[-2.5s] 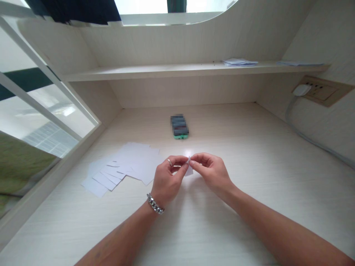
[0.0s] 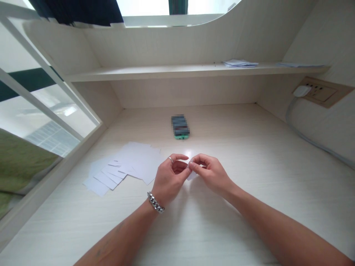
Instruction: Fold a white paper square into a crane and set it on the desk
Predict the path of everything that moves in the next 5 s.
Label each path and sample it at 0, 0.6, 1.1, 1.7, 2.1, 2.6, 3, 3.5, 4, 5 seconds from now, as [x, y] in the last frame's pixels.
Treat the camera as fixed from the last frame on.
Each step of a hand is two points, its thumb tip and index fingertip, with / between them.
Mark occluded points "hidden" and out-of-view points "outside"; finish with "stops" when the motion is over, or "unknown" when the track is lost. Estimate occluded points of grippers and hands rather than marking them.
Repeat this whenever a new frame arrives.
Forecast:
folded white paper: [191, 171] [187, 163] [187, 167] [184, 168] [184, 170] [185, 167] [184, 172] [188, 158] stops
left hand: [195, 168]/[189, 161] [190, 162]/[185, 158] [189, 160]/[187, 165] [184, 156]/[182, 162] [185, 156]/[183, 167] [189, 162]/[187, 164] [187, 158]/[183, 168] [192, 163]/[186, 155] stops
right hand: [189, 163]/[189, 166] [187, 168]/[192, 175] [183, 171]/[191, 179] [182, 175]/[187, 181] [185, 167]/[189, 178] [186, 165]/[190, 175] [185, 170]/[188, 174] [191, 159]/[191, 158] stops

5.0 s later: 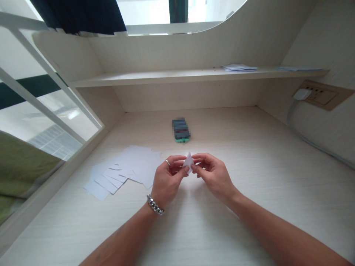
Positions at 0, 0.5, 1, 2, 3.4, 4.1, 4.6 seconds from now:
folded white paper: [189, 163] [189, 163] [186, 171] [185, 165] [189, 170] [188, 172] [188, 168]
left hand: [191, 167]/[187, 160] [191, 168]/[187, 164] [190, 165]/[188, 167] [186, 162]/[178, 155] [192, 166]/[186, 162] [190, 165]/[186, 174] [184, 159]/[185, 168]
right hand: [192, 166]/[190, 160] [191, 166]/[191, 163] [190, 175]/[187, 175] [186, 173]/[191, 170] [189, 166]/[192, 173] [186, 172]/[190, 178] [188, 170]/[190, 174]

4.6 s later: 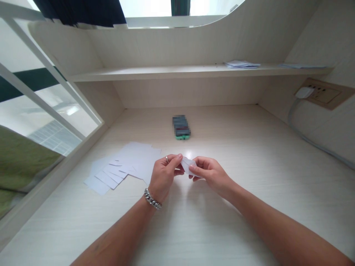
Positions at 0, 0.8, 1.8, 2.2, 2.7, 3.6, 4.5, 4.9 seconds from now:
folded white paper: [187, 165] [190, 164] [189, 161] [192, 159] [191, 159] [196, 160] [190, 162] [188, 158]
left hand: [183, 156]/[184, 164] [186, 160]/[185, 157] [191, 163]/[184, 161] [191, 164]/[184, 161] [191, 164]/[186, 161] [194, 165]/[192, 171] [190, 162]/[188, 167] [191, 163]/[188, 169]
right hand: [188, 166]/[189, 170] [193, 163]/[192, 169] [186, 168]/[184, 162] [194, 156]/[192, 163] [192, 157]/[191, 162] [192, 158]/[193, 163] [190, 162]/[193, 166] [189, 163]/[191, 168]

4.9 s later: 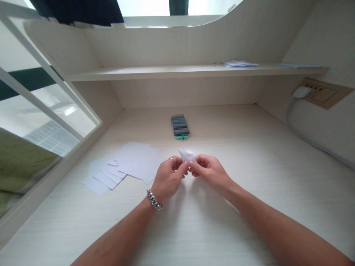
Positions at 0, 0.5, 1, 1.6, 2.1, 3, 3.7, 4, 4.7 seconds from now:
folded white paper: [187, 157] [186, 160] [187, 164] [185, 165] [188, 163] [189, 167] stops
left hand: [190, 163]/[187, 169] [187, 160]/[184, 162] [188, 161]/[186, 164] [184, 156]/[185, 161] [191, 165]/[187, 157] [191, 166]/[187, 164] stops
right hand: [189, 162]/[190, 168] [191, 161]/[193, 164] [191, 163]/[191, 160] [191, 162]/[192, 163] [191, 163]/[188, 158] [190, 166]/[188, 163] stops

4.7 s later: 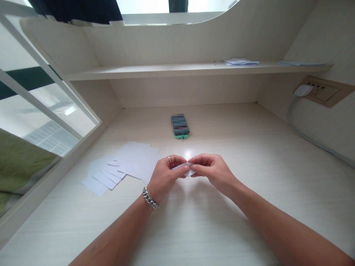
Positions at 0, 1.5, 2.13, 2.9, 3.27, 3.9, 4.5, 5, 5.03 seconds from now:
left hand: [193, 166]/[188, 164] [191, 169]/[190, 167] [191, 165]/[189, 163] [190, 166]/[187, 162] [186, 160]/[185, 159] [189, 165]/[185, 159] [188, 161]/[186, 159] [191, 167]/[187, 162] [191, 166]/[186, 161]
right hand: [190, 166]/[188, 164] [190, 165]/[189, 165] [189, 164]/[189, 164] [190, 166]/[191, 163] [190, 164]/[193, 161] [192, 162]/[192, 160] [190, 165]/[191, 161] [190, 166]/[195, 163] [190, 166]/[195, 162]

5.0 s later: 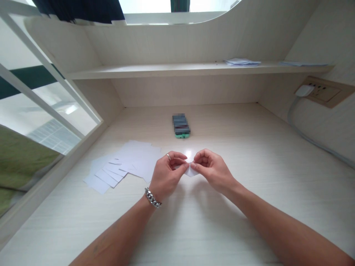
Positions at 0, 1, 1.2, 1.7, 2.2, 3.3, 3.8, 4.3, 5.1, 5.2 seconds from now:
folded white paper: [190, 169] [190, 171] [191, 172] [190, 171] [189, 172] [189, 166] [187, 158] [190, 159] [189, 169] [189, 169]
left hand: [191, 165]/[186, 160] [191, 168]/[188, 162] [192, 168]/[187, 162] [192, 168]/[186, 162] [187, 171]/[188, 164] [186, 165]/[185, 161] [187, 160]/[184, 155] [185, 160]/[183, 154] [192, 167]/[189, 165] [191, 168]/[189, 165]
right hand: [190, 164]/[195, 161] [191, 168]/[191, 161] [194, 170]/[192, 165] [190, 169]/[191, 162] [193, 170]/[193, 162] [194, 162]/[193, 157] [192, 161]/[187, 158] [192, 157]/[189, 158] [190, 167]/[188, 165] [190, 168]/[189, 165]

